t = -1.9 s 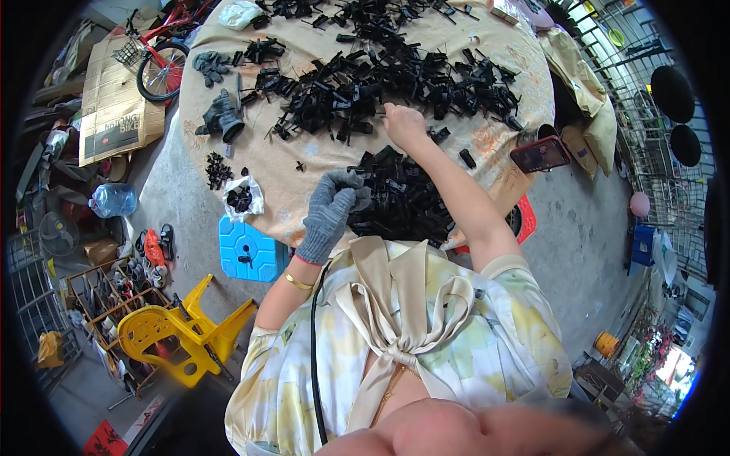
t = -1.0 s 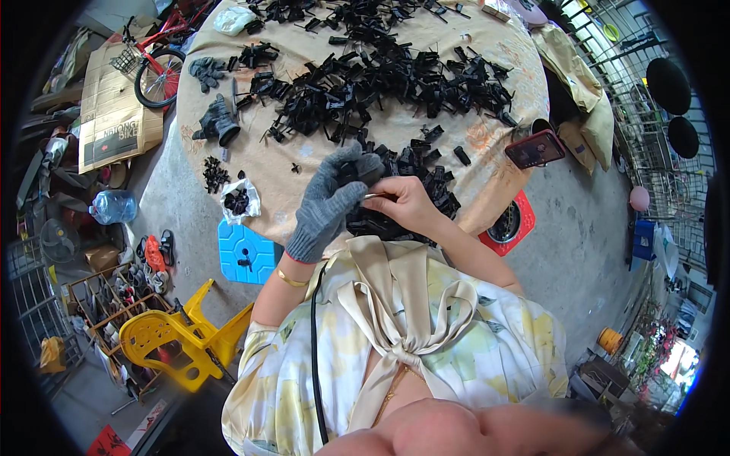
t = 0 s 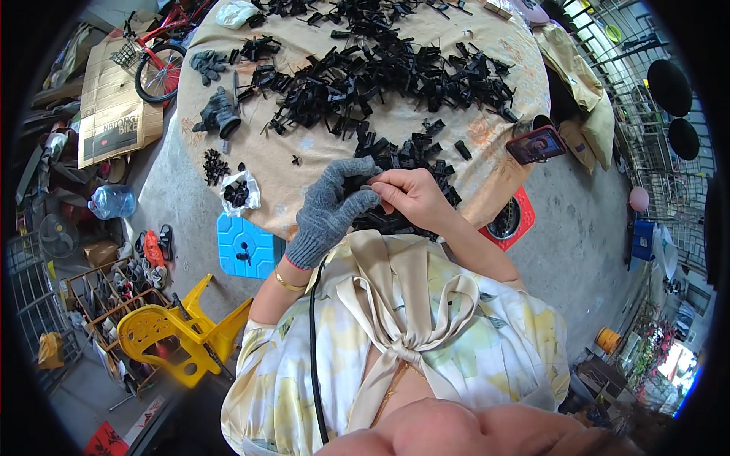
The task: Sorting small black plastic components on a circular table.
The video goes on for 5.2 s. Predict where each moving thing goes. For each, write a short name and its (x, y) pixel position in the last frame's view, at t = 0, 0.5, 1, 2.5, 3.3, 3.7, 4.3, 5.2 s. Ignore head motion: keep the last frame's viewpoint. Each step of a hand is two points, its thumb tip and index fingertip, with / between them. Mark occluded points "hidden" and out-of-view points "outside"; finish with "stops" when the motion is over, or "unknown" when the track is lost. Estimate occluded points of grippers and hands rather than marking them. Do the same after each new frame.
small metal trimming knife: (370, 187) (389, 178) (402, 185) (387, 111) (369, 158) (357, 169) (357, 185) (395, 172)
black plastic component: (355, 182) (362, 184) (385, 202) hidden hidden hidden hidden hidden
black plastic component: hidden hidden hidden (341, 125) (345, 155) (345, 167) (343, 183) (379, 193)
left hand: (371, 195)/(366, 170) (375, 200)/(363, 167) (366, 223)/(378, 188) (363, 199)/(363, 177) (351, 167)/(338, 136) (358, 178)/(348, 146) (358, 195)/(352, 168) (360, 204)/(357, 166)
right hand: (376, 187)/(369, 192) (379, 187)/(379, 184) (394, 195)/(389, 185) (361, 132)/(356, 127) (369, 161)/(361, 155) (364, 171)/(360, 170) (365, 186)/(362, 188) (389, 173)/(388, 169)

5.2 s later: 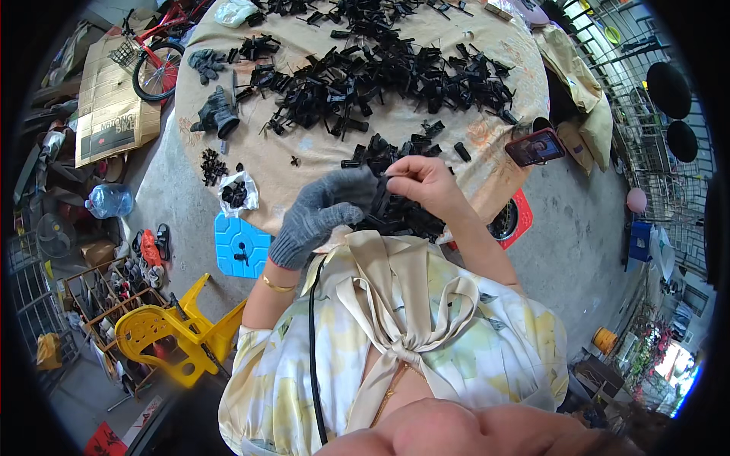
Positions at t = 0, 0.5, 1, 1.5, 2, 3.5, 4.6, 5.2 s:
small metal trimming knife: (396, 176) (373, 186) (362, 188) hidden hidden hidden (392, 196) (370, 190)
black plastic component: (380, 196) (365, 187) (353, 188) (353, 168) hidden hidden hidden hidden
black plastic component: hidden hidden hidden hidden (355, 146) (350, 189) (376, 216) (355, 186)
left hand: (361, 207)/(358, 169) (366, 198)/(364, 188) (360, 197)/(354, 181) (364, 198)/(362, 179) (329, 161)/(342, 148) (359, 196)/(356, 177) (364, 232)/(378, 208) (368, 198)/(361, 178)
right hand: (390, 177)/(388, 172) (381, 185)/(378, 184) (367, 189)/(368, 195) (363, 114)/(375, 108) (369, 144)/(363, 130) (365, 187)/(361, 191) (388, 205)/(381, 198) (380, 188)/(375, 187)

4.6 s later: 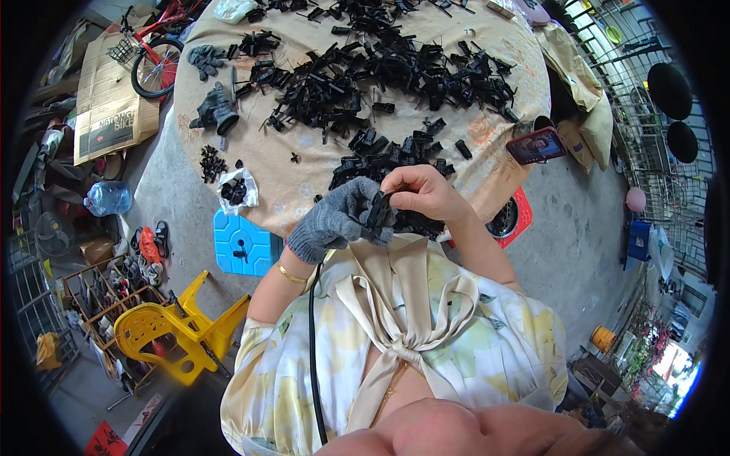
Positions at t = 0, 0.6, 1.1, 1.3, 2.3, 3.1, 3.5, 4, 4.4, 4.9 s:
small metal trimming knife: (394, 193) (371, 187) hidden hidden (375, 183) (361, 186) (383, 177) (391, 190) (380, 184) (377, 186)
black plastic component: (378, 213) (356, 182) (355, 188) (353, 180) hidden hidden hidden hidden hidden hidden
black plastic component: hidden hidden hidden hidden (368, 187) (348, 188) (362, 184) (376, 210) (370, 197) (360, 188)
left hand: (366, 229)/(380, 204) (369, 194)/(362, 175) (365, 193)/(360, 177) (360, 191)/(357, 174) (364, 192)/(374, 167) (366, 198)/(359, 178) (372, 199)/(359, 153) (367, 221)/(376, 197) (372, 211)/(365, 200) (374, 205)/(360, 192)
right hand: (390, 202)/(383, 195) (381, 185)/(377, 184) (372, 182)/(368, 188) (369, 174)/(371, 174) (380, 182)/(360, 164) (367, 187)/(362, 190) (373, 189)/(373, 179) (382, 202)/(376, 192) (382, 189)/(376, 178) (383, 189)/(379, 186)

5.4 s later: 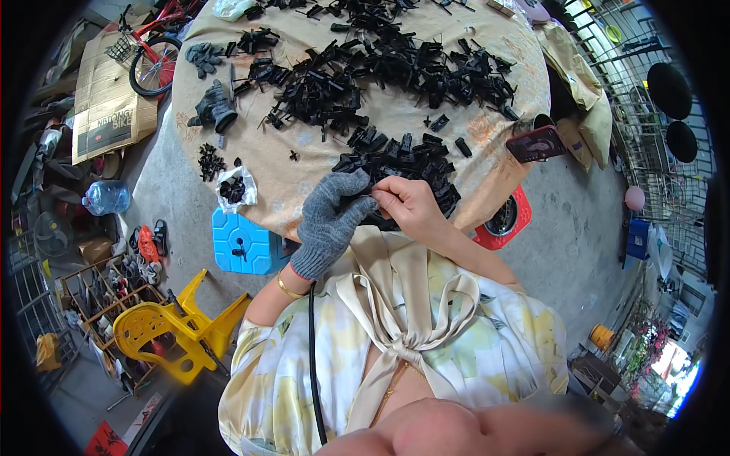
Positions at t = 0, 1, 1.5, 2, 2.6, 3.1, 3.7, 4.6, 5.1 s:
small metal trimming knife: (371, 194) (373, 182) (373, 176) (371, 174) (360, 182) (361, 188) (393, 183) (370, 191) hidden
black plastic component: hidden (352, 139) (362, 176) (355, 183) (347, 181) (350, 189) (374, 202) (356, 194) (350, 179)
left hand: (370, 206)/(361, 184) (332, 173)/(323, 152) (359, 184)/(361, 163) (367, 192)/(356, 156) (362, 190)/(356, 162) (361, 192)/(355, 169) (360, 224)/(371, 190) (368, 201)/(364, 178) (357, 190)/(352, 170)
right hand: (376, 194)/(374, 198) (364, 142)/(355, 135) (376, 183)/(365, 163) (363, 180)/(362, 169) (366, 178)/(357, 181) (368, 185)/(358, 186) (384, 191)/(384, 184) (378, 190)/(376, 195) (364, 167)/(363, 169)

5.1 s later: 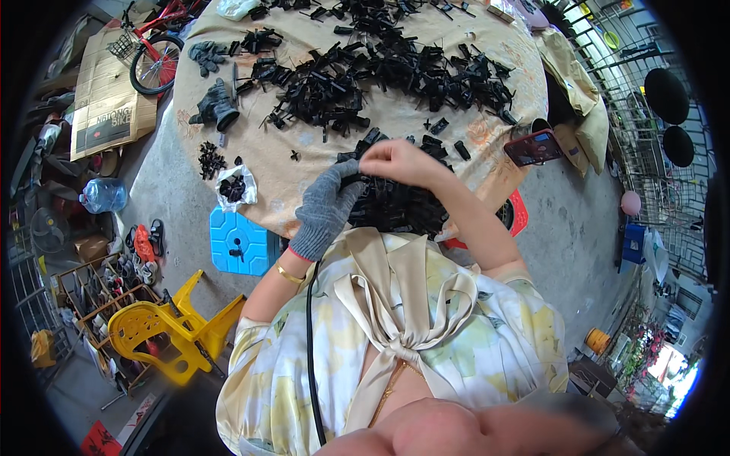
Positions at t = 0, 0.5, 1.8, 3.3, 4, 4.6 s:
small metal trimming knife: hidden hidden (363, 178) (364, 187) (362, 171) (362, 158)
black plastic component: hidden (364, 123) (349, 184) (350, 186) hidden hidden
left hand: (357, 190)/(352, 170) (352, 184)/(344, 164) (363, 187)/(357, 168) (364, 195)/(359, 171) (364, 193)/(359, 160) (357, 180)/(341, 138)
right hand: (364, 167)/(363, 170) (373, 129)/(380, 119) (371, 180)/(368, 184) (370, 188)/(365, 196) (356, 125)/(350, 121) (349, 173)/(352, 165)

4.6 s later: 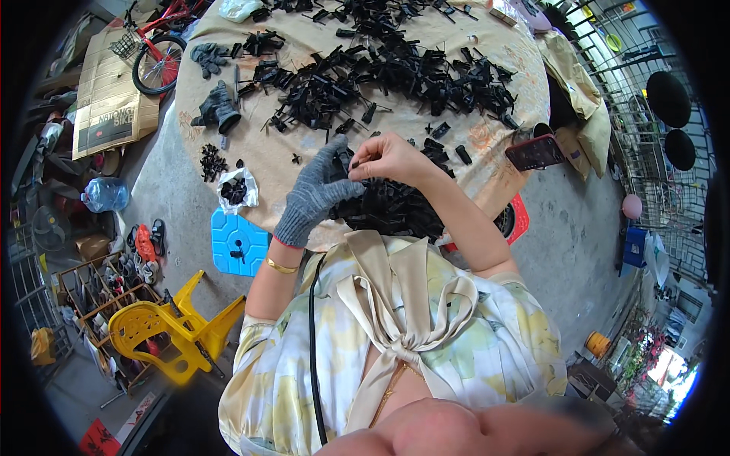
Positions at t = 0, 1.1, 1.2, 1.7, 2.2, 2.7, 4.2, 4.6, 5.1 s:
small metal trimming knife: (363, 163) (353, 187) (358, 187) (401, 174) (394, 187) (369, 187) (368, 160) (366, 170) (354, 177)
black plastic component: (343, 164) (342, 190) (346, 189) (374, 176) (378, 202) (356, 188) hidden hidden hidden
black plastic component: hidden hidden hidden hidden hidden hidden (349, 164) (343, 171) (342, 177)
left hand: (358, 185)/(343, 142) (355, 198)/(350, 179) (359, 196)/(353, 172) (368, 205)/(359, 165) (377, 212)/(372, 202) (369, 198)/(362, 172) (364, 186)/(348, 138) (359, 188)/(346, 151) (361, 188)/(347, 159)
right hand: (351, 177)/(353, 170) (357, 187)/(352, 194) (362, 185)/(357, 190) (387, 185)/(388, 175) (386, 198)/(379, 186) (378, 189)/(375, 192) (353, 171)/(359, 170) (368, 177)/(365, 174) (363, 176)/(362, 183)

